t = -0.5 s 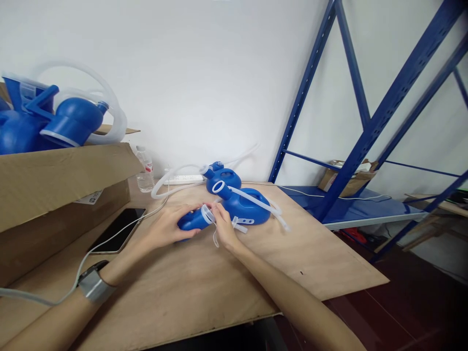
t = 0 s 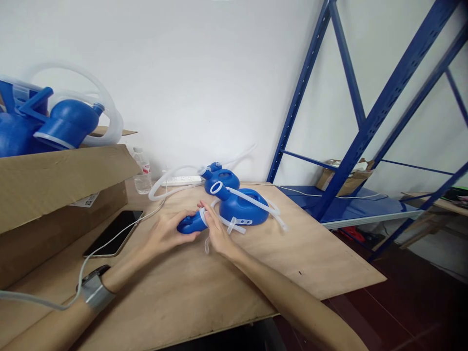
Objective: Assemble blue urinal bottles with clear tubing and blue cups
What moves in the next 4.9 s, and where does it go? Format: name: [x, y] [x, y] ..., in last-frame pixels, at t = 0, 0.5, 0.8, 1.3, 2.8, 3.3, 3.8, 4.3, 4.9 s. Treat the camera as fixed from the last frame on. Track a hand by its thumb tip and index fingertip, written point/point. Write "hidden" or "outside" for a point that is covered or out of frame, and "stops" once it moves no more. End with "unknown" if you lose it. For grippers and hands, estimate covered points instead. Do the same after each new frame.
blue cup with handle and nozzle: [192, 223] [195, 220] [186, 223] [190, 227] [189, 232] [188, 233] [189, 231] [186, 231] [197, 228]
left hand: [197, 230]/[196, 214] [199, 226]/[198, 214] [195, 227]/[191, 214] [196, 224]/[192, 220] [192, 216]/[193, 216] [192, 210]/[191, 212] [192, 209]/[186, 217] [189, 206]/[186, 209] [194, 210]/[195, 209]
right hand: [206, 210]/[199, 199] [206, 205]/[202, 198] [197, 231]/[186, 213] [195, 217]/[191, 210] [193, 222]/[191, 220] [193, 219]/[192, 220] [192, 217]/[194, 220] [190, 218]/[193, 223] [200, 216]/[199, 219]

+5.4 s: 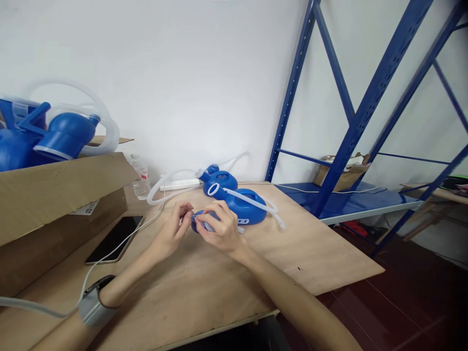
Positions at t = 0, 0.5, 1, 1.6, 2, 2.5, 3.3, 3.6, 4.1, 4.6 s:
blue cup with handle and nozzle: [200, 223] [206, 213] [205, 216] [209, 218] [208, 228] [210, 228] [211, 235] [213, 235] [215, 237] [218, 236]
clear round lid with strap: [208, 223] hidden hidden [213, 220] [211, 217] [210, 214] [212, 211] [214, 211] [216, 212] [218, 211]
left hand: [190, 212]/[192, 211] [196, 215]/[192, 220] [195, 212]/[194, 223] [200, 215]/[196, 222] [200, 219]/[198, 216] [199, 220]/[199, 217] [200, 221]/[199, 218] [202, 221]/[201, 220] [204, 222]/[200, 222] [209, 219]/[203, 223]
right hand: [197, 219]/[194, 223] [204, 216]/[199, 218] [200, 216]/[201, 219] [205, 213]/[205, 217] [204, 215]/[205, 218] [202, 215]/[205, 216] [203, 218]/[208, 214] [205, 219]/[211, 216] [208, 221]/[214, 217] [211, 217]/[219, 216]

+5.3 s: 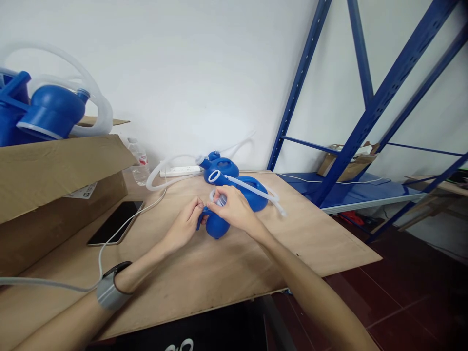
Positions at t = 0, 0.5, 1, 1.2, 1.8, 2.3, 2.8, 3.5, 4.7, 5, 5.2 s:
blue cup with handle and nozzle: [216, 222] [214, 221] [198, 220] [194, 218] [182, 195] [185, 179] stops
clear round lid with strap: [218, 198] [218, 197] [208, 201] [205, 200] [192, 193] [201, 190] hidden hidden hidden hidden hidden
blue urinal bottle: [246, 193] [246, 193] [246, 193] [246, 193] [246, 193] [246, 193] [242, 193] [242, 197] [239, 205] stops
clear tubing with cap: [252, 188] [252, 188] [252, 188] [252, 188] [252, 188] [253, 187] [245, 164] [241, 174] [229, 168] [225, 176] [201, 178]
left hand: [205, 203]/[202, 213] [209, 203]/[204, 206] [199, 204]/[200, 199] [197, 202]/[199, 197] [184, 199]/[187, 200] [220, 215]/[223, 200] [218, 188]/[222, 191] [202, 182]/[204, 182] [191, 180]/[194, 178] [188, 179]/[191, 178] [189, 184]/[192, 184]
right hand: [208, 202]/[216, 203] [215, 195]/[216, 194] [206, 190]/[191, 192] [204, 189]/[188, 193] [256, 193]/[260, 180] [280, 203]/[276, 195] [250, 201]/[263, 170] [253, 185]/[252, 179] [251, 193]/[249, 182] unknown

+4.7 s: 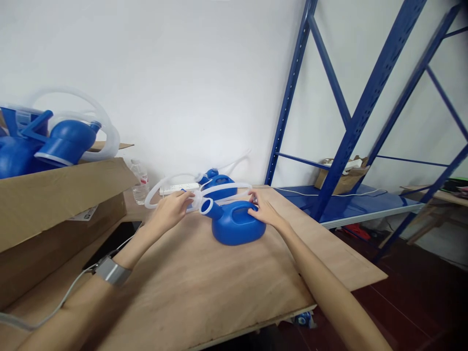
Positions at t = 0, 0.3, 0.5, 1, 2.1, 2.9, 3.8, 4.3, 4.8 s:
blue urinal bottle: [238, 223] [238, 224] [238, 225] [239, 225] [236, 232] [237, 231] [239, 233] stops
clear tubing with cap: [227, 186] [223, 195] [199, 197] [230, 201] [233, 202] [228, 202] [228, 209] [229, 210] [226, 211]
left hand: [190, 199]/[193, 197] [187, 199]/[190, 197] [187, 204]/[191, 203] [213, 213]/[208, 198] [219, 211]/[219, 215] [212, 214]/[215, 217] [220, 214]/[215, 220] [222, 205]/[215, 217] [224, 207]/[220, 216]

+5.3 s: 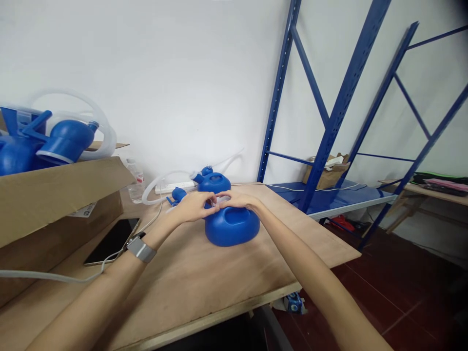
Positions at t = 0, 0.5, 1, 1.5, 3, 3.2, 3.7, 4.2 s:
blue cup with handle and nozzle: [178, 195] [178, 195] [178, 195] [178, 195] [178, 200] [160, 193] [166, 196] [171, 202]
clear round lid with strap: hidden hidden hidden hidden [181, 197] [140, 191] [143, 192] [150, 197]
blue urinal bottle: [231, 224] [214, 223] [211, 225] [217, 228] [263, 211] stops
clear tubing with cap: [222, 198] [220, 197] [218, 199] [218, 200] [252, 182] [234, 183] [232, 187] [233, 189]
left hand: [219, 207]/[216, 205] [203, 209]/[202, 205] [191, 198]/[188, 197] [187, 206]/[188, 195] [179, 204]/[176, 196] [156, 196]/[158, 203] [160, 201]/[157, 210] [171, 212]/[146, 188]
right hand: [215, 206]/[214, 195] [237, 212]/[235, 211] [232, 216]/[227, 217] [233, 208]/[228, 208] [197, 189]/[193, 183] [191, 201]/[188, 195] [196, 205]/[192, 209] [196, 208]/[192, 208]

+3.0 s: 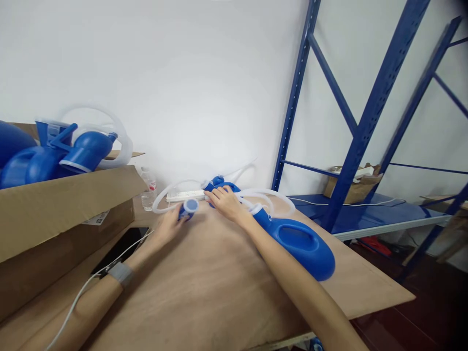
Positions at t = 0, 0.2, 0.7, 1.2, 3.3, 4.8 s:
blue cup with handle and nozzle: [186, 210] [168, 203] [173, 209] [178, 215] [183, 243] [182, 236]
clear round lid with strap: [191, 206] [150, 199] [152, 202] [158, 207] [151, 258] [158, 245]
clear tubing with cap: [267, 194] [247, 194] [245, 199] [245, 201] [249, 204] [247, 209]
left hand: [187, 213]/[185, 205] [165, 205]/[167, 212] [168, 213]/[165, 221] [178, 225]/[155, 197] [171, 251]/[166, 249] [180, 246]/[169, 227]
right hand: [207, 199]/[203, 192] [200, 212]/[197, 205] [206, 217]/[201, 221] [205, 220]/[201, 219] [209, 231]/[205, 228] [208, 235]/[207, 232]

